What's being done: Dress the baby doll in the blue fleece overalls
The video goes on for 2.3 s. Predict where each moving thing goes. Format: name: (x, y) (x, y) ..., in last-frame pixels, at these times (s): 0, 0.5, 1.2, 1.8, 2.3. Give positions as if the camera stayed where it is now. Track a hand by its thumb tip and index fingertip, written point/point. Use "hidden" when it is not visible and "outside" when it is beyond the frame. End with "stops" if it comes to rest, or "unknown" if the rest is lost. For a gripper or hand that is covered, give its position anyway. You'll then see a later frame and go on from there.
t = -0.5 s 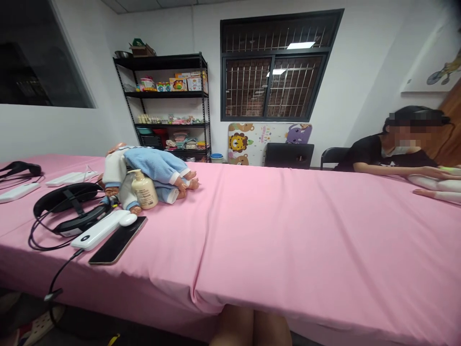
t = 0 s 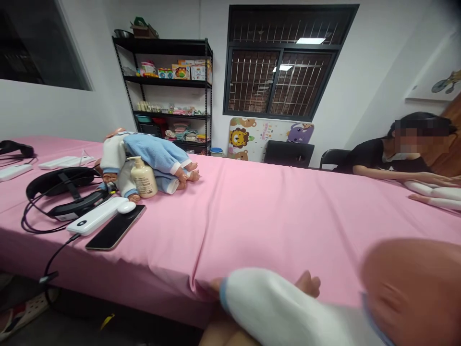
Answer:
baby doll in white outfit: hidden (263, 219) (254, 207) (255, 202) (256, 201)

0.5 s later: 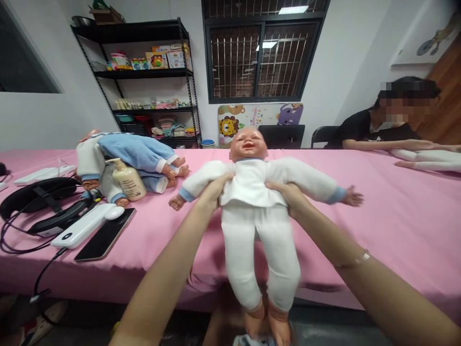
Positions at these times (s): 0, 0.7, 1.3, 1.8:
baby doll in white outfit: (254, 207) (247, 196) (247, 190) (248, 189)
left hand: (235, 175)/(239, 178) (232, 176)/(230, 180) (227, 179)/(223, 185) (221, 191)/(222, 193)
right hand: (263, 186)/(262, 181) (257, 176)/(260, 181) (269, 182)/(270, 185) (287, 195)/(288, 197)

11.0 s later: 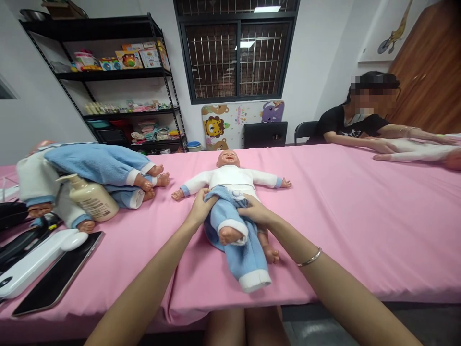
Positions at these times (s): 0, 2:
blue fleece overalls: (234, 231) (237, 207)
left hand: (219, 194)/(215, 195) (215, 212)/(214, 191)

